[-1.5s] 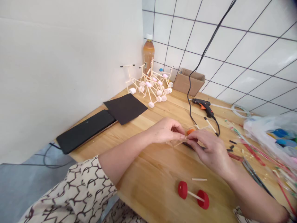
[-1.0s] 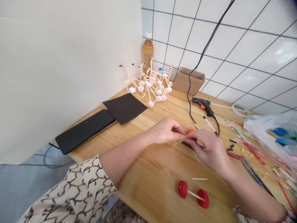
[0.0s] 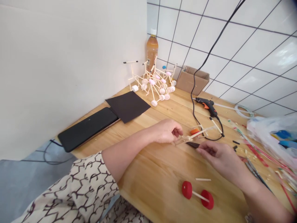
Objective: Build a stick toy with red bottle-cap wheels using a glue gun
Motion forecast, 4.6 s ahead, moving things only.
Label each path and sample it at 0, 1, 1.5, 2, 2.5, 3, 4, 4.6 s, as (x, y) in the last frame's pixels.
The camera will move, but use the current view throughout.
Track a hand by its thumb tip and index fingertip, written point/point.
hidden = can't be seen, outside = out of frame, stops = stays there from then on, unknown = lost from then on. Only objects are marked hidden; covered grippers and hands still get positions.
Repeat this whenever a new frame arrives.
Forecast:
left hand: (176, 140)/(183, 137) (178, 142)/(181, 141) (177, 144)/(184, 141) (183, 145)/(185, 141) (184, 145)/(184, 144) (188, 144)/(183, 146) stops
right hand: (198, 148)/(199, 155) (192, 150)/(193, 157) (192, 146)/(190, 148) (194, 147)/(192, 149) (198, 148)/(195, 153) (194, 147)/(194, 152) stops

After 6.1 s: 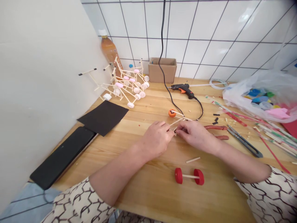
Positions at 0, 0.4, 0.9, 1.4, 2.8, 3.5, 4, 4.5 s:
left hand: (169, 135)/(170, 136) (169, 134)/(169, 137) (169, 135)/(169, 138) (157, 126)/(157, 128) (163, 125)/(167, 124) (164, 125)/(168, 128) stops

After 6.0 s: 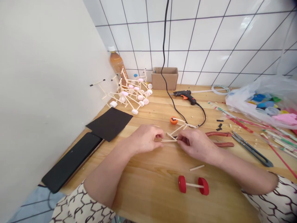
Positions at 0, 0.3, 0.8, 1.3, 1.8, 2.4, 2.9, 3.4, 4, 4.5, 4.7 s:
left hand: (162, 145)/(162, 141) (160, 142)/(161, 144) (161, 141)/(161, 143) (162, 140)/(162, 142) (162, 140)/(162, 143) (162, 140)/(162, 143) (166, 140)/(166, 142) (169, 139)/(170, 139) (175, 141)/(177, 141) stops
right hand: (182, 141)/(180, 144) (182, 141)/(179, 144) (182, 137)/(181, 143) (181, 139)/(180, 142) (188, 142)/(196, 150) (185, 142)/(190, 150) (184, 141)/(186, 148) (188, 143)/(187, 149) (188, 142)/(183, 147) stops

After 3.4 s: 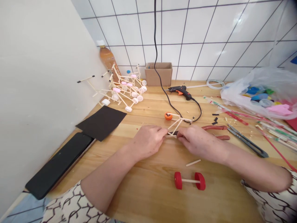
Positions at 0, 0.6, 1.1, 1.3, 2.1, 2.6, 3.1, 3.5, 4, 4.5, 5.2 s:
left hand: (164, 135)/(165, 136) (170, 136)/(173, 136) (171, 138)/(172, 138) (172, 138)/(172, 138) (171, 138)/(173, 138) (172, 138)/(173, 139) (172, 138)/(174, 138) (172, 138)/(173, 138) (171, 138)/(172, 138) (171, 138)/(172, 139) (172, 136)/(171, 133)
right hand: (184, 138)/(182, 144) (183, 137)/(179, 143) (182, 136)/(180, 144) (182, 136)/(178, 143) (183, 138)/(176, 142) (184, 139)/(182, 146) (183, 139)/(182, 147) (183, 138)/(182, 146) (181, 137)/(180, 144) (179, 136)/(182, 144) (183, 133)/(184, 139)

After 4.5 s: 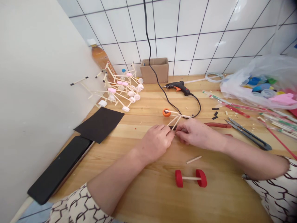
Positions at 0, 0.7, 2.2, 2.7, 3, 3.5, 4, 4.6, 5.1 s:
left hand: (170, 136)/(171, 136) (171, 134)/(169, 131) (155, 135)/(158, 138) (158, 136)/(159, 137) (158, 134)/(159, 137) (161, 135)/(160, 136) stops
right hand: (179, 134)/(181, 142) (182, 130)/(183, 136) (181, 131)/(180, 136) (181, 131)/(181, 136) (182, 131)/(181, 135) (189, 117)/(190, 119) (190, 119)/(187, 117) (191, 119)/(187, 118) (189, 117)/(187, 119)

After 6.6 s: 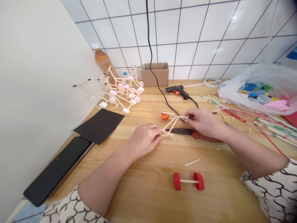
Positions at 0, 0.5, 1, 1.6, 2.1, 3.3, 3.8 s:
wooden stick toy frame with orange bottle-cap wheel: (172, 124) (170, 122) (171, 120) (172, 118) (178, 115) (176, 114) (174, 114)
left hand: (161, 136)/(160, 138) (160, 135)/(159, 137) (168, 138)/(162, 130) (165, 129)/(164, 130) (168, 122)/(168, 124) (167, 125)/(170, 125) (166, 121)/(172, 120)
right hand: (186, 120)/(185, 122) (184, 117)/(187, 120) (184, 116)/(188, 120) (184, 113)/(188, 119) (189, 106)/(186, 104) (169, 123)/(171, 128) (170, 121)/(171, 125)

